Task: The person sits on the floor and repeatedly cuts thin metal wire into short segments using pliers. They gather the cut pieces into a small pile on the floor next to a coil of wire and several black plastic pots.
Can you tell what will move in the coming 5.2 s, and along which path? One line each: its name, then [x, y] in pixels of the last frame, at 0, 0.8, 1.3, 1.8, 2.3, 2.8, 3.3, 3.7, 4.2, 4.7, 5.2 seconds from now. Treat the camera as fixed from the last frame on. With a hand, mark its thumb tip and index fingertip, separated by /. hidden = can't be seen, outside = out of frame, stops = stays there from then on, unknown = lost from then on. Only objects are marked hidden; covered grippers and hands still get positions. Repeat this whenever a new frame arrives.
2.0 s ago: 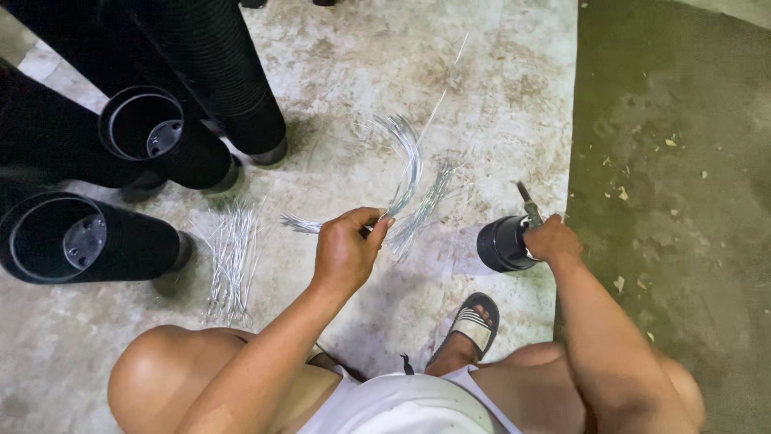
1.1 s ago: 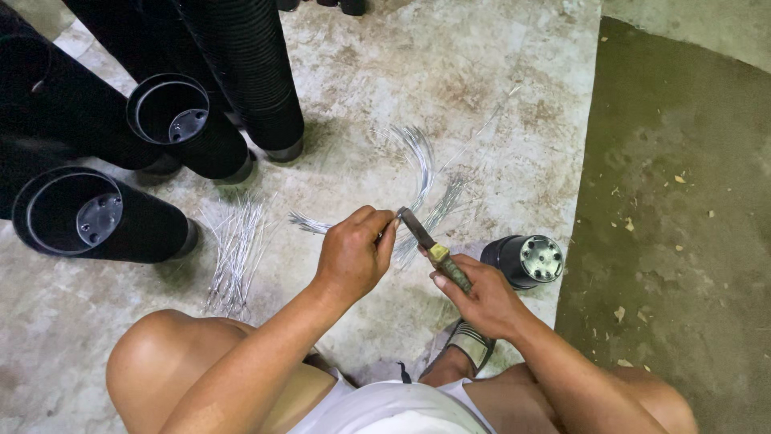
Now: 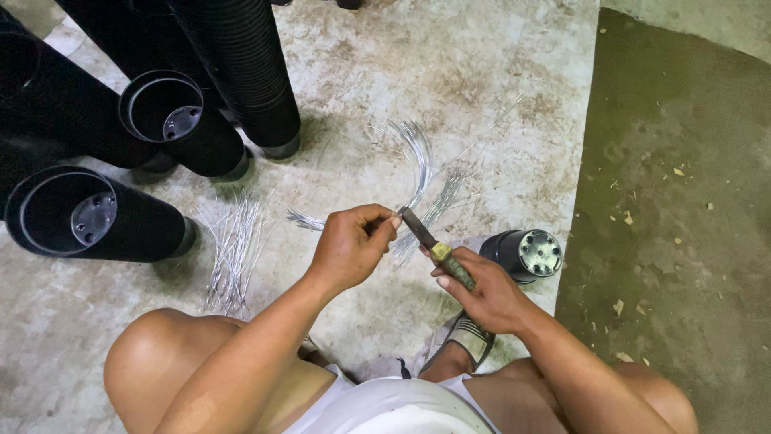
pliers with yellow and pink handles: [438, 250] [441, 252] [443, 246] [437, 247] [438, 249] [438, 250] [439, 250] [508, 202] [544, 232] [535, 233] [540, 240]
thin silver wire strand: [458, 159] [468, 156] [453, 165] [463, 165] [461, 166] [485, 142] [438, 175] [518, 142] [562, 177] [529, 184] [522, 215]
left hand: [398, 223]/[398, 228] [395, 223]/[403, 229] [399, 226]/[393, 213] [381, 232]/[389, 207] [394, 225]/[393, 222] [397, 222]/[406, 226] [395, 219]/[406, 224] [403, 228]/[414, 225] [414, 238]/[422, 226] [411, 244]/[420, 234] [431, 260]/[436, 254]
right hand: [442, 282]/[433, 268] [439, 278]/[438, 262] [444, 272]/[443, 255] [438, 279]/[437, 273] [438, 277]/[434, 262] [437, 278]/[439, 267] [438, 278]/[436, 266] [497, 225]/[505, 236] [527, 244]/[555, 245] [497, 236]/[507, 220] [443, 244]/[435, 249]

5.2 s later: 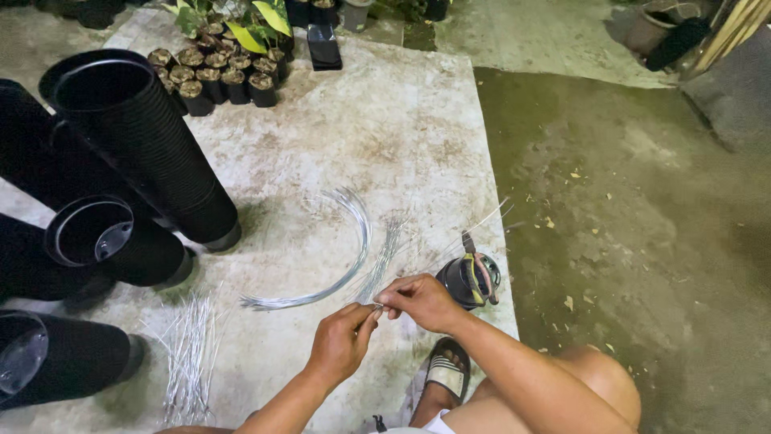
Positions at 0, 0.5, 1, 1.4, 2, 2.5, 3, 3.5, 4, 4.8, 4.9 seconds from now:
thin silver wire strand: [443, 252] [397, 284] [353, 288] [187, 336] hidden hidden hidden hidden hidden hidden hidden
thin silver wire strand: hidden hidden hidden hidden hidden hidden [312, 255] [412, 252] [408, 280] [386, 378] [389, 400]
left hand: [374, 316]/[378, 308] [370, 318]/[372, 316] [325, 329]/[328, 329] [192, 361]/[189, 365] [333, 293]/[335, 285] [334, 289]/[334, 290] [311, 250]/[313, 250] [388, 262]/[391, 256] [315, 283]/[321, 263] [300, 266]/[313, 256] [316, 268]/[327, 260]
right hand: [384, 296]/[380, 303] [395, 285]/[386, 291] [376, 302]/[372, 286] [378, 318]/[374, 301] [414, 323]/[399, 291] [418, 310]/[406, 282] [416, 309]/[403, 284] [452, 218]/[458, 203] [458, 233]/[457, 211] [389, 301]/[373, 286] [379, 325]/[359, 317]

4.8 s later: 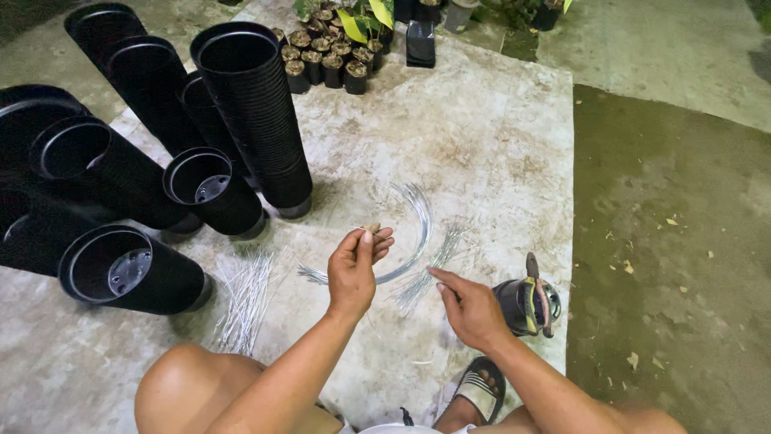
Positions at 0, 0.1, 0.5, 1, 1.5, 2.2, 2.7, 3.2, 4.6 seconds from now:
thin silver wire strand: [424, 359] [422, 380] [406, 313] [422, 296] [416, 294] [395, 295] [403, 286] [405, 286] [387, 258]
left hand: [368, 236]/[380, 229] [381, 241]/[392, 236] [404, 258]/[409, 254] [419, 271]/[420, 268] [411, 264]/[417, 261] [382, 245]/[393, 247] [335, 248]/[349, 243] [327, 259]/[335, 248] [425, 288]/[426, 286]
right hand: [441, 290]/[429, 272] [426, 310]/[408, 297] [421, 292]/[416, 269] [434, 277]/[432, 249] [426, 289]/[431, 254] [407, 310]/[408, 307] [465, 297]/[470, 291] [473, 299]/[477, 294] [435, 295]/[431, 297]

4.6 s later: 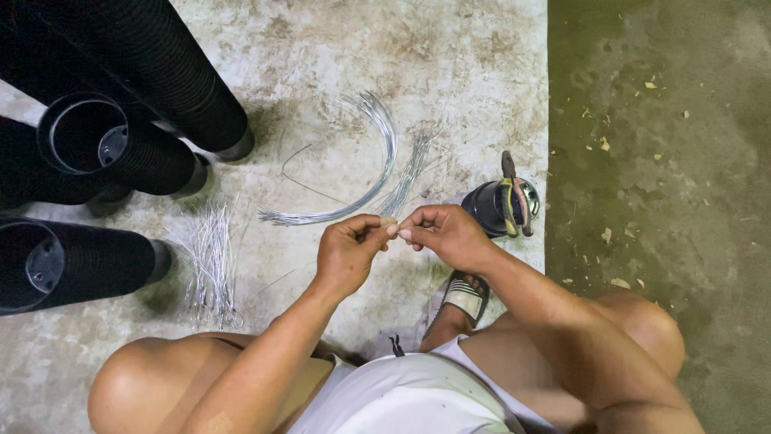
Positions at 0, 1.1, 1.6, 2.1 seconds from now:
thin silver wire strand: [343, 204] [367, 192] [352, 198] [367, 195]
left hand: [392, 229]/[393, 225] [396, 241]/[390, 250] [393, 243]/[391, 254] [399, 249]/[395, 265]
right hand: [404, 233]/[401, 236] [407, 246]/[405, 243] [410, 253]/[408, 241] [411, 256]/[408, 251]

